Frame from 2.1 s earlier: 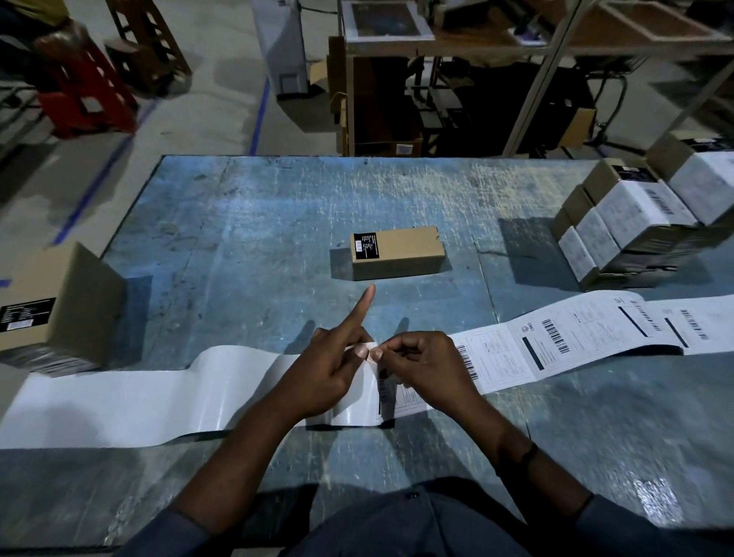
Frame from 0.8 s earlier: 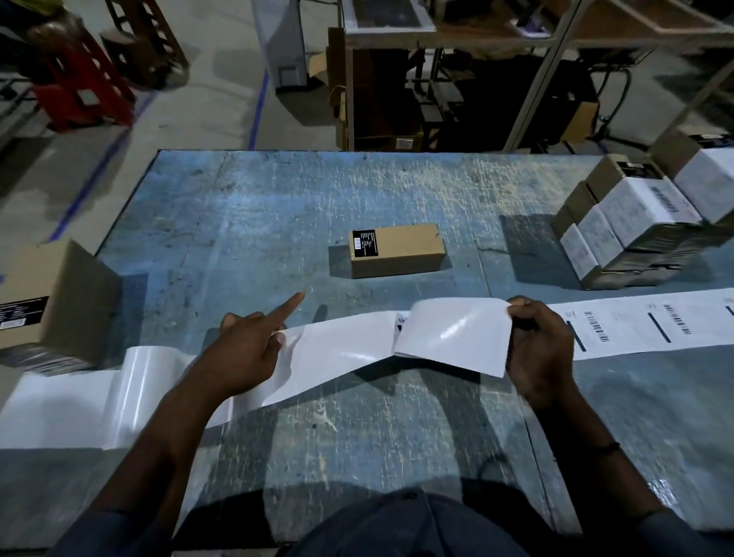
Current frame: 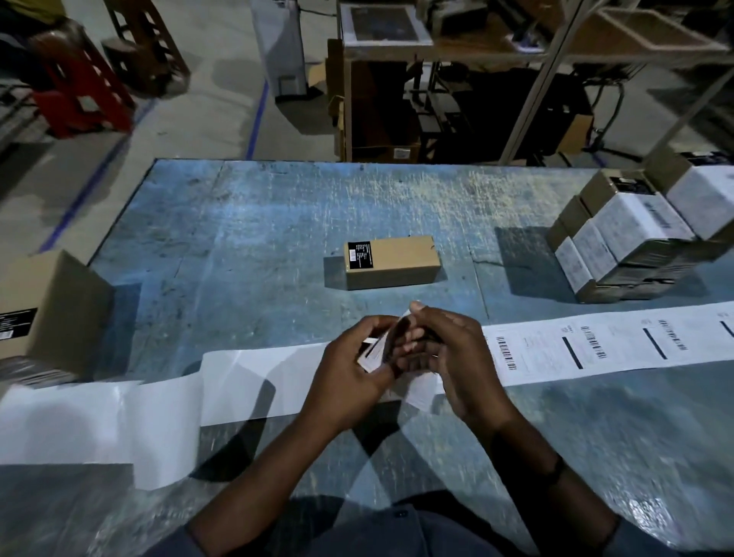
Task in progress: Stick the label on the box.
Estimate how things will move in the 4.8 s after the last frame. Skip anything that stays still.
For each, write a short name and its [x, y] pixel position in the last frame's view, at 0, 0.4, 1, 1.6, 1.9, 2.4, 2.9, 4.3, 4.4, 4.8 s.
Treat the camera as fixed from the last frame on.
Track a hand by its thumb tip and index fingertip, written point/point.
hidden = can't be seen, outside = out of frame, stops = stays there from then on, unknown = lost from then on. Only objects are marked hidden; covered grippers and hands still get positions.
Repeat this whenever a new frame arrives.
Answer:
small brown cardboard box: [391, 262] [391, 262] [391, 262] [391, 262] [380, 258] [378, 261] [385, 263] [385, 264] [382, 272] [383, 278]
white shipping label: [404, 362] [387, 356] [396, 326] [418, 269] [415, 250] [407, 256] [405, 256] [394, 267] [393, 278] [389, 289]
left hand: [406, 357]/[400, 322] [382, 352]/[374, 319] [391, 317]/[380, 287] [364, 261]/[349, 241] [356, 244]/[353, 232] [363, 249]/[357, 236] [374, 247]/[361, 237] [372, 254]/[359, 242] [371, 261]/[358, 248] [375, 280]/[381, 243]
right hand: [412, 302]/[400, 326] [425, 323]/[424, 322] [436, 312]/[436, 318] [444, 260]/[442, 263] [437, 238]/[436, 244] [429, 247]/[429, 251] [430, 246]/[431, 253] [411, 264]/[408, 242] [410, 272]/[407, 250] [396, 269]/[383, 254]

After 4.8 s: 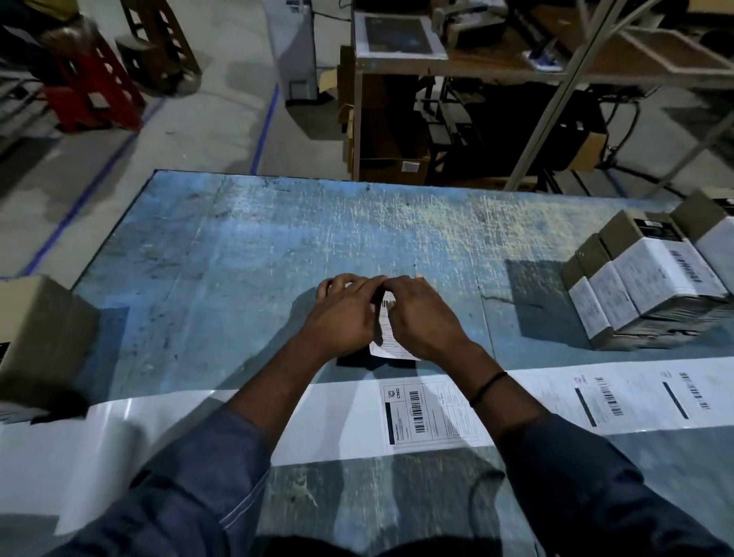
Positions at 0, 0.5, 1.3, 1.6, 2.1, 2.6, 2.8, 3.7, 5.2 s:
small brown cardboard box: [384, 312] [391, 320] [394, 328] [392, 325] [394, 327] [394, 330] [394, 329] [391, 330] [391, 335]
white shipping label: [390, 327] [399, 327] [401, 323] [404, 293] [400, 302] [399, 321] [400, 320] [400, 319] [398, 327]
left hand: [376, 318]/[384, 276] [365, 305]/[367, 299] [356, 335]/[360, 300] [361, 313]/[367, 305] [375, 348]/[374, 298] [377, 347]/[385, 307] [378, 346]/[386, 317] [404, 318]/[389, 308] [377, 336]/[390, 303]
right hand: [399, 307]/[386, 288] [433, 299]/[431, 311] [429, 337]/[425, 306] [425, 315]/[424, 313] [417, 347]/[411, 305] [417, 344]/[411, 313] [418, 345]/[409, 321] [417, 306]/[411, 305] [417, 345]/[406, 302]

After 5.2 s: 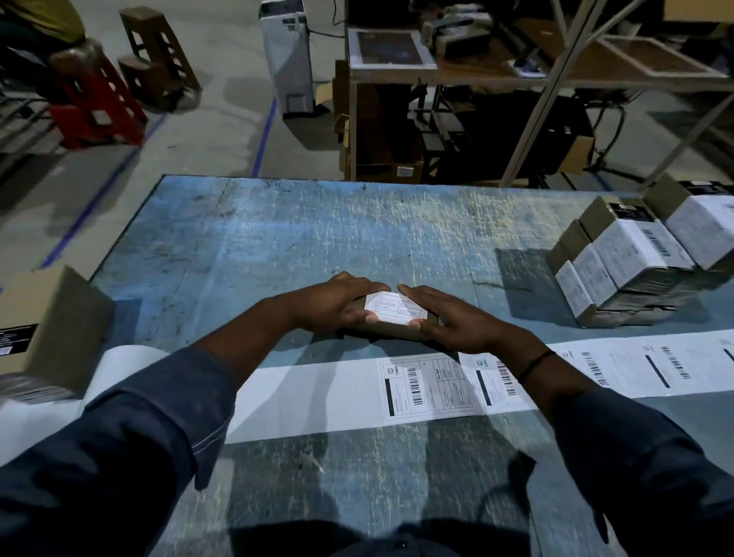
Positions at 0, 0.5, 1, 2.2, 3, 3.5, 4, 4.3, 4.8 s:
left hand: [375, 316]/[386, 287] [371, 316]/[385, 287] [374, 315]/[386, 286] [367, 316]/[369, 316] [385, 312]/[347, 283] [363, 310]/[348, 283] [360, 330]/[358, 293] [368, 324]/[371, 294] [373, 323]/[370, 302]
right hand: [412, 323]/[402, 286] [411, 324]/[407, 293] [376, 321]/[393, 310] [427, 320]/[428, 309] [383, 313]/[414, 291] [412, 313]/[417, 281] [415, 340]/[421, 296] [398, 328]/[410, 285] [394, 331]/[407, 280]

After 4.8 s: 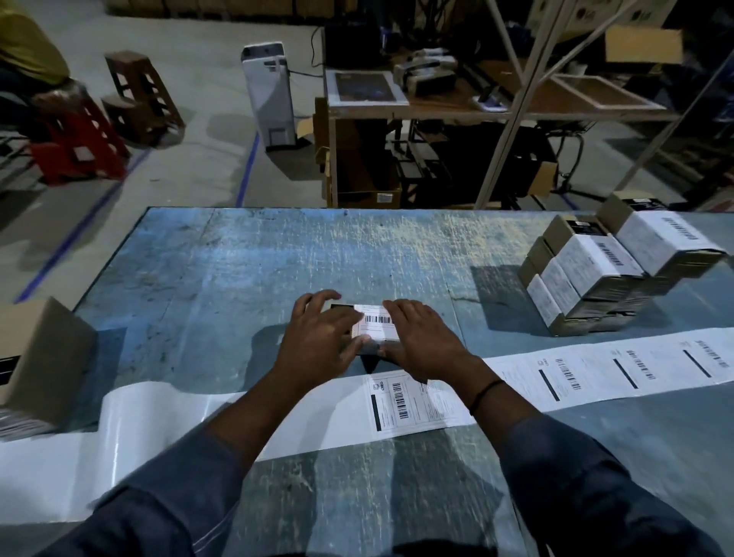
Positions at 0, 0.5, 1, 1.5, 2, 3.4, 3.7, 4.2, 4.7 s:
small brown cardboard box: [369, 328] [371, 329] [400, 303] [527, 253] [625, 228] [608, 233] stops
small brown cardboard box: [23, 350] [23, 350] [23, 350] [23, 350] [23, 350] [23, 350] [23, 350] [23, 350] [1, 357]
white shipping label: [375, 326] [377, 326] [409, 310] [531, 259] [621, 226] [606, 230] stops
left hand: [358, 339]/[354, 320] [355, 299]/[358, 306] [371, 294]/[353, 292] [501, 268]/[479, 235] [583, 251]/[593, 223] [410, 310]/[415, 291] [304, 343]/[307, 324] [39, 371]/outside [19, 387]/outside
right hand: [378, 347]/[389, 298] [377, 350]/[387, 302] [403, 333]/[423, 298] [523, 291]/[545, 256] [617, 240]/[640, 233] [445, 308]/[449, 286] [344, 337]/[343, 315] [109, 343]/[110, 319] [27, 328]/[32, 291]

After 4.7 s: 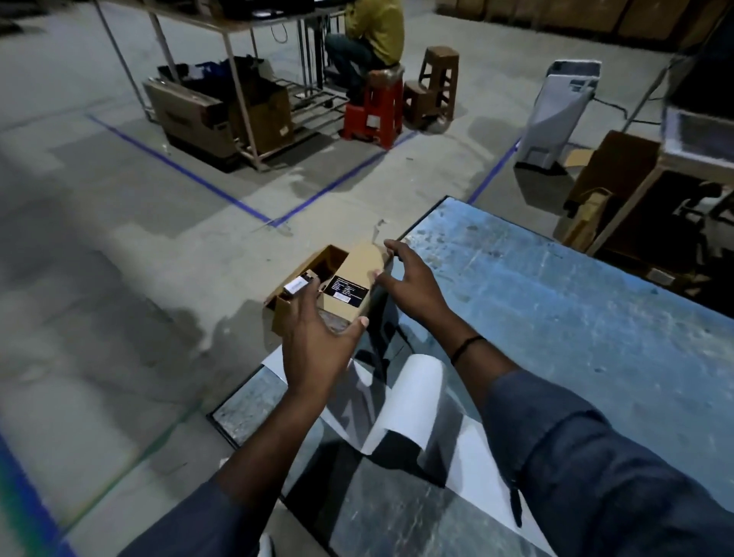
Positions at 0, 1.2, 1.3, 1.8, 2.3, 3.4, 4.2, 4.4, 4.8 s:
small brown cardboard box: [352, 284] [720, 438] [731, 442] [731, 449] stops
long white strip of labels: outside outside outside outside outside [546, 547] [546, 556] [542, 555] [536, 551]
left hand: [364, 318]/[316, 280] [679, 449]/[698, 384] [689, 452]/[708, 388] [660, 483]/[659, 421] [578, 522]/[568, 471] [565, 517]/[560, 515] [586, 523]/[588, 535] [580, 524]/[584, 533] [575, 525]/[581, 534]
right hand: [376, 271]/[387, 243] outside outside outside outside/[675, 536] [586, 548]/outside [589, 540]/[592, 556] [588, 540]/[586, 553] [585, 542]/[580, 553]

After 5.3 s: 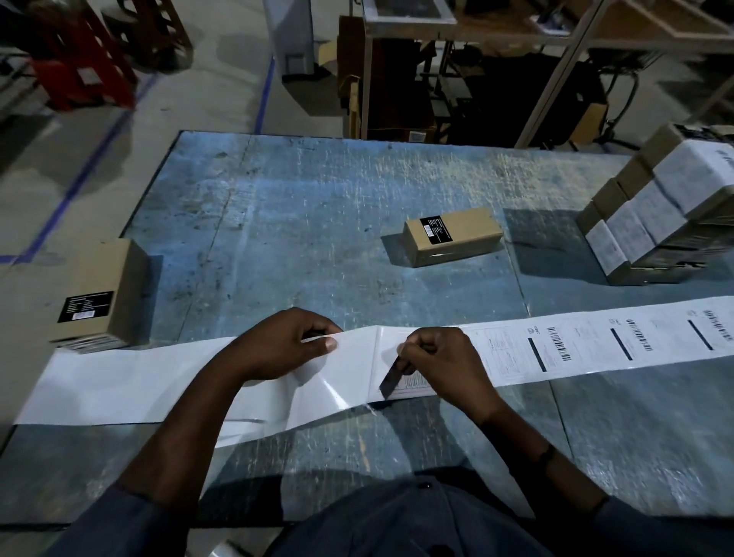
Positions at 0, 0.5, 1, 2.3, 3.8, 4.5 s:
small brown cardboard box: [452, 235] [452, 235] [452, 235] [452, 235] [440, 289] [438, 288]
white shipping label: [396, 363] [440, 353] [492, 336] [507, 301] [472, 288] [471, 286]
long white strip of labels: [350, 370] [362, 356] [367, 338] [424, 358] stops
left hand: [336, 340]/[345, 343] [317, 338]/[327, 337] [305, 328]/[315, 320] [499, 309]/[490, 280] [431, 273]/[430, 260] [431, 279]/[429, 261]
right hand: [404, 349]/[402, 366] [478, 339]/[480, 351] [564, 320]/[552, 324] [546, 288]/[546, 293] [502, 278]/[495, 281] [500, 276]/[498, 285]

